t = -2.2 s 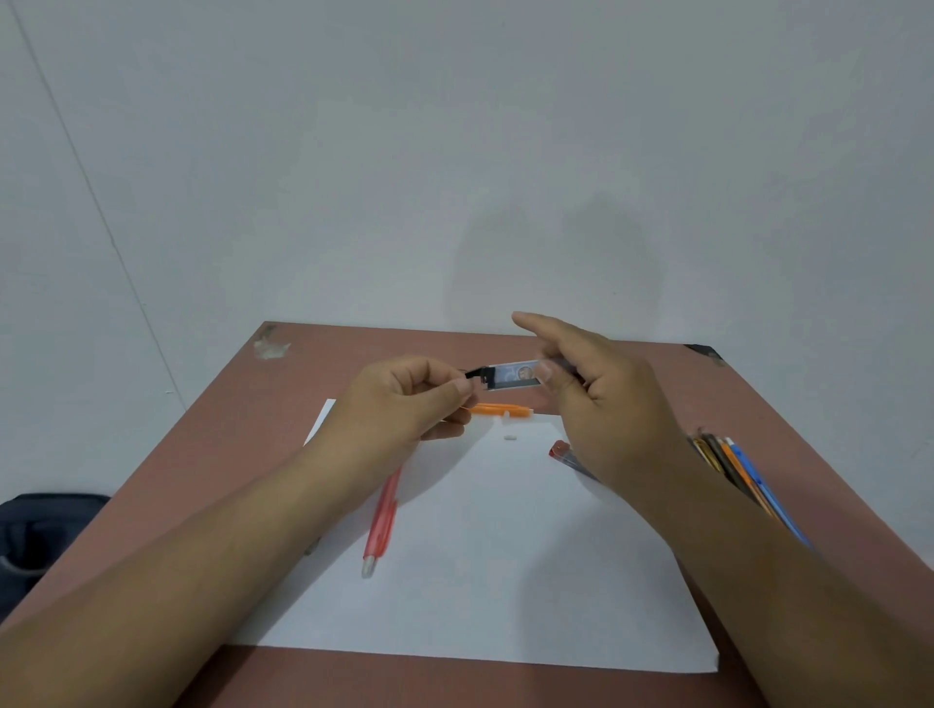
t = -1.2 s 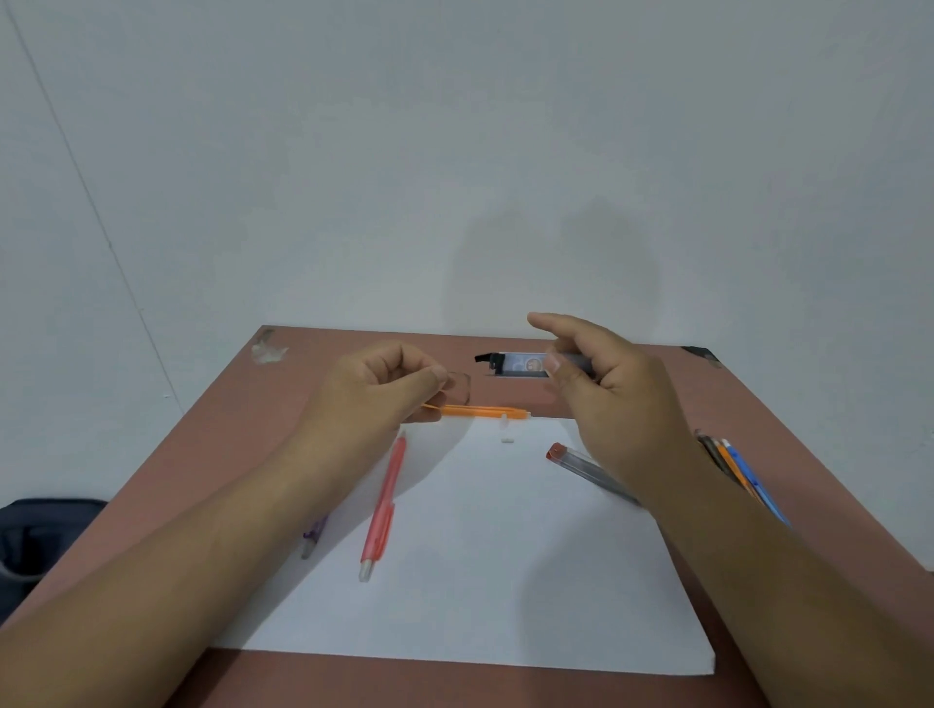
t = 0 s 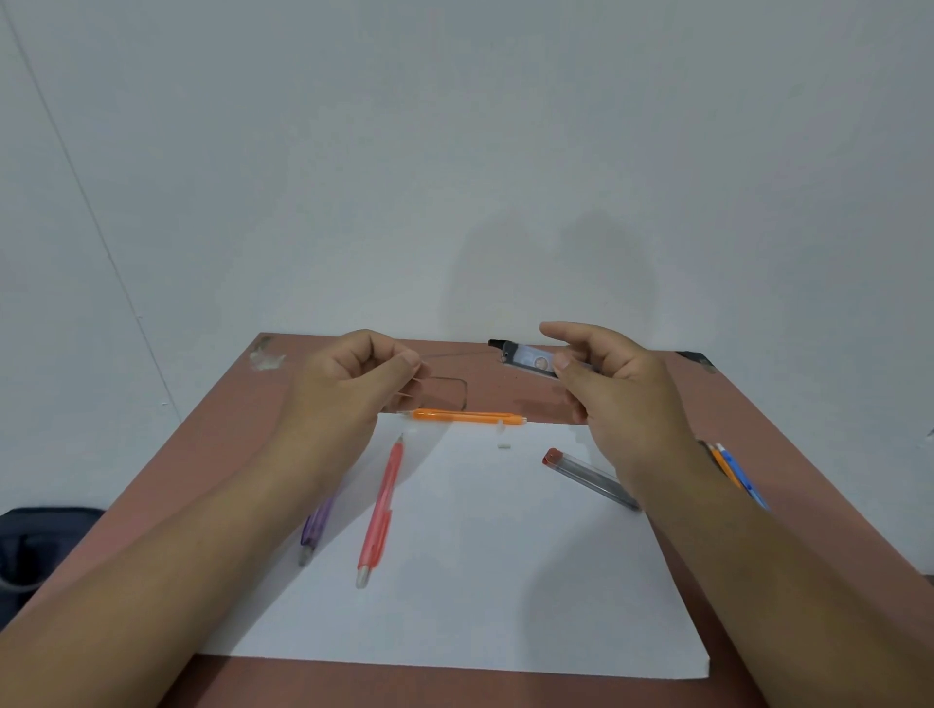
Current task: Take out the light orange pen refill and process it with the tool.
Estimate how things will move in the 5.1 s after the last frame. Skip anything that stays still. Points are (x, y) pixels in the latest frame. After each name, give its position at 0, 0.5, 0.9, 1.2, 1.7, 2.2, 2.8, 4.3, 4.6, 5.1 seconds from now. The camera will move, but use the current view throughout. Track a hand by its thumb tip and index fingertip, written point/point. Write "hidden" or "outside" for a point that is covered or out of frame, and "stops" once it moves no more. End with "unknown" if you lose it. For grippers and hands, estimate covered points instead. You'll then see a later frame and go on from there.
left hand: (406, 358)/(412, 373) (411, 361)/(415, 375) (418, 359)/(418, 372) (420, 358)/(424, 368) (409, 351)/(413, 350) stops

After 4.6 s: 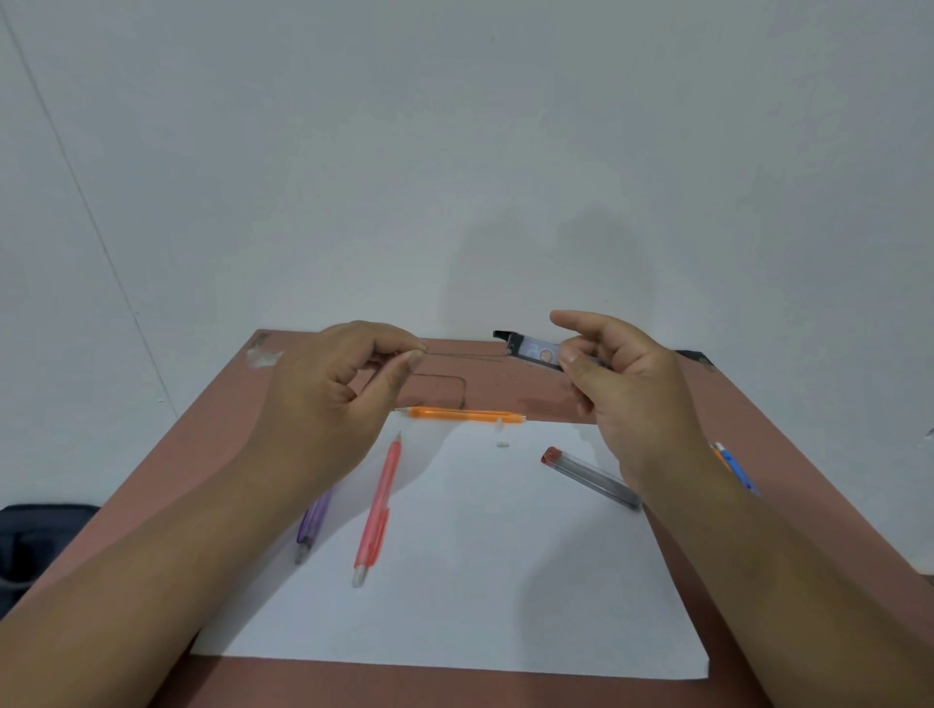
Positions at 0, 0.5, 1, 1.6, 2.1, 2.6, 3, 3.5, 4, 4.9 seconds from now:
thin pencil lead: (464, 353) (465, 354) (465, 355) (463, 355) (463, 355) (463, 356) (463, 359) (465, 365) (467, 365) (463, 375)
left hand: (407, 352)/(412, 348) (407, 353)/(412, 349) (407, 353)/(412, 351) (409, 353)/(413, 349) (409, 358)/(414, 354) (411, 358)/(414, 357) (408, 361)/(413, 360) (413, 363)/(420, 364) (418, 360)/(422, 364) (412, 372)/(418, 377)

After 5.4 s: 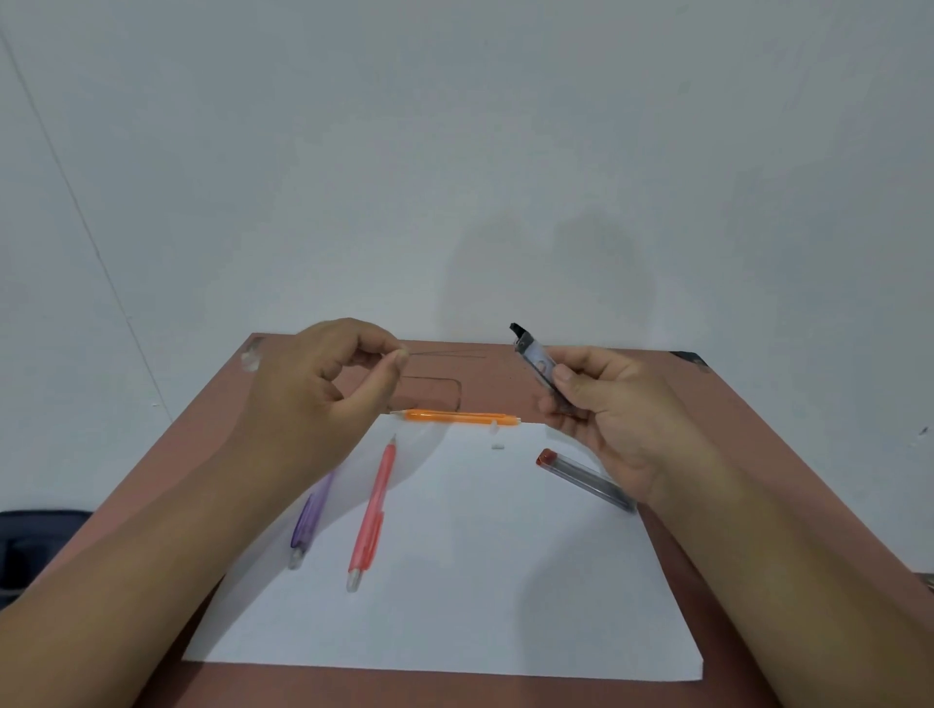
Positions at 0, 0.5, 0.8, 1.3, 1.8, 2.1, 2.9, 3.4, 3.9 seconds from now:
flat lead refill case with black flip cap: (544, 369) (518, 397) (518, 398) (514, 408) (516, 398) (507, 402) (558, 390) (549, 410) hidden
thin pencil lead: (445, 353) (448, 361) (447, 397) hidden hidden hidden hidden (464, 381) (478, 383)
thin pencil lead: (444, 356) (434, 384) (428, 400) (419, 423) (426, 427) stops
left hand: (394, 357)/(400, 357) (396, 361)/(399, 364) (410, 389)/(418, 395) (407, 382)/(413, 392) (397, 358)/(403, 367) (396, 357)/(401, 365) (397, 360)/(403, 367) (428, 383)/(432, 392) (460, 381)/(463, 380)
right hand: (551, 374)/(537, 363) (524, 395)/(517, 385) (524, 396)/(521, 385) (521, 401)/(519, 390) (520, 397)/(518, 382) (511, 402)/(513, 334) (574, 383)/(540, 327) (548, 376)/(525, 355) (509, 383)/(495, 379)

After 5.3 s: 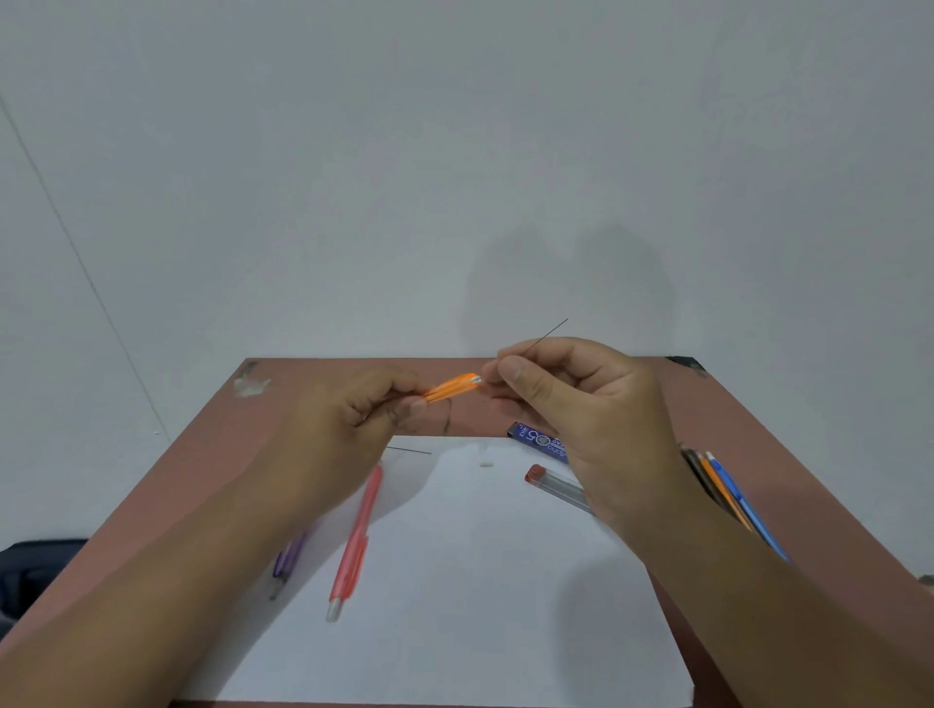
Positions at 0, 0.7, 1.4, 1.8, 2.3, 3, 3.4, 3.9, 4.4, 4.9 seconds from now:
light orange mechanical pencil: (433, 394) (434, 395) (453, 404) (441, 396) (427, 392) (416, 396) (419, 402) (435, 418) (443, 402) (431, 401)
tiny pencil eraser plug: (486, 464) (486, 464) (486, 464) (486, 464) (484, 463) (491, 384) (484, 392) (494, 421) (500, 374) (487, 378)
left hand: (415, 401)/(440, 391) (411, 398)/(429, 391) (444, 415)/(450, 407) (437, 412)/(438, 405) (438, 408)/(434, 389) (413, 407)/(440, 384) (415, 411)/(445, 388) (415, 423)/(448, 402) (434, 418)/(457, 393) (424, 415)/(443, 404)
right hand: (509, 368)/(504, 361) (508, 372)/(497, 361) (492, 377)/(487, 357) (502, 385)/(494, 353) (485, 452)/(487, 465) (508, 387)/(502, 393) (506, 390)/(499, 397) (507, 407)/(505, 428) (495, 380)/(490, 374) (489, 421)/(479, 405)

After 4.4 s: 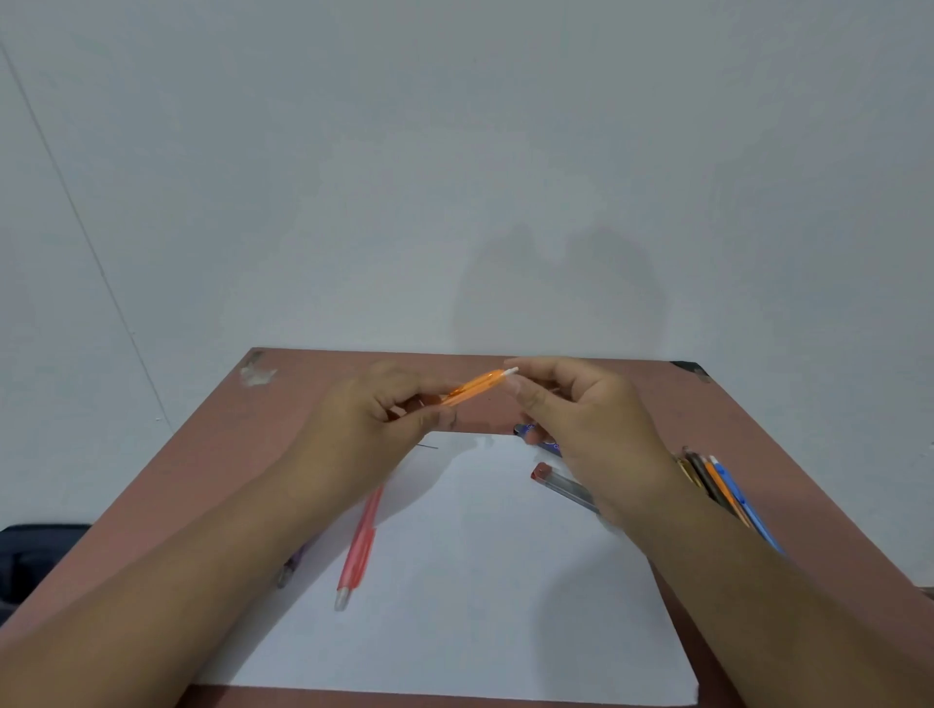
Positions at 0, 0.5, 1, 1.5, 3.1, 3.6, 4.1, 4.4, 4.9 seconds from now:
light orange mechanical pencil: (454, 397) (441, 395) (430, 398) (446, 396) (608, 386) (625, 390) stops
tiny pencil eraser plug: (512, 371) (497, 374) (489, 379) hidden hidden hidden hidden hidden hidden
small clear pencil cap: (489, 442) (489, 442) (510, 371) (505, 376) (674, 332) (691, 341) (698, 346) stops
left hand: (444, 413)/(468, 388) (433, 409)/(453, 399) (426, 407)/(450, 400) (436, 409)/(459, 401) (468, 368)/(557, 467) (492, 381)/(567, 462) (480, 384)/(565, 475) (490, 388)/(561, 454) (489, 388)/(562, 455)
right hand: (507, 377)/(502, 371) (497, 417)/(487, 402) (519, 371)/(511, 368) (517, 372)/(509, 368) (664, 314)/(645, 365) (679, 321)/(668, 374) (685, 330)/(676, 378) (691, 327)/(677, 376) (693, 327)/(680, 376)

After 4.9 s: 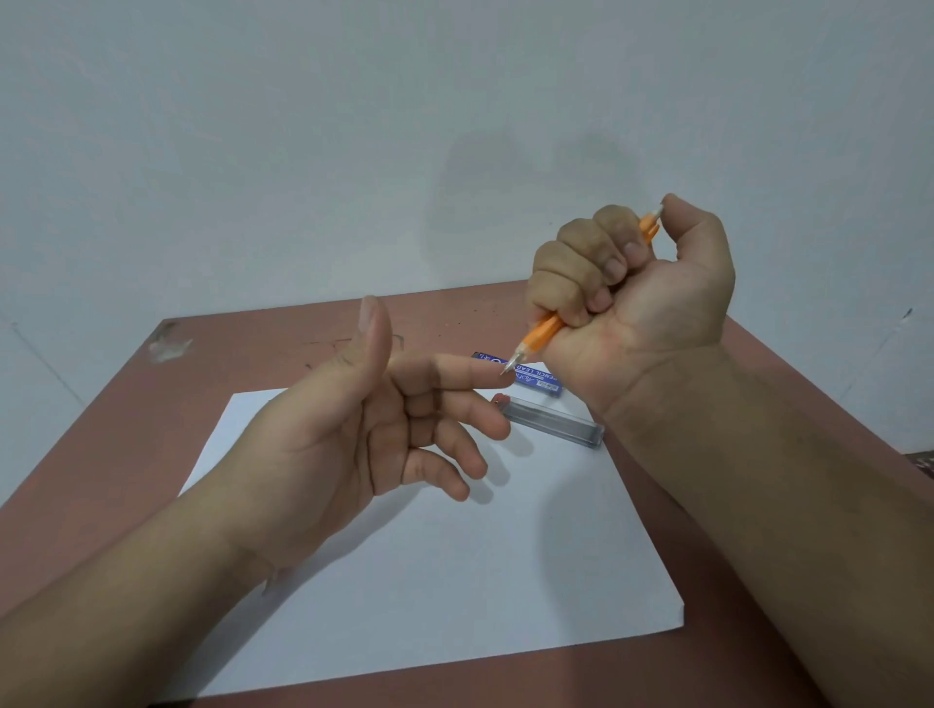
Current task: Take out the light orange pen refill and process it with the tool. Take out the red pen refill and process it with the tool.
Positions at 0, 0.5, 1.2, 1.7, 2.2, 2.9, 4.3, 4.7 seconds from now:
light orange mechanical pencil: (585, 290) (580, 291) (561, 296) (476, 265) (714, 331) (756, 414) (753, 432) (753, 432)
red mechanical pencil: (257, 515) (257, 515) (257, 515) (257, 515) (257, 515) (257, 515) (209, 389) (263, 283)
small clear pencil cap: (660, 212) (654, 216) (637, 223) (501, 171) hidden hidden hidden hidden
clear cap of the red pencil: hidden hidden hidden hidden hidden hidden (228, 328) (357, 251)
left hand: (386, 301)/(507, 378) (396, 314)/(500, 374) (467, 392)/(482, 397) (445, 382)/(449, 397) (638, 447)/(627, 393) (672, 464)/(634, 421) (277, 387)/(293, 355) (340, 298)/(354, 298)
right hand: (649, 202)/(636, 262) (641, 211)/(631, 261) (624, 218)/(611, 272) (461, 270)/(434, 268) (692, 309)/(675, 278) (750, 398)/(739, 415) (332, 404)/(306, 408) (383, 273)/(377, 246)

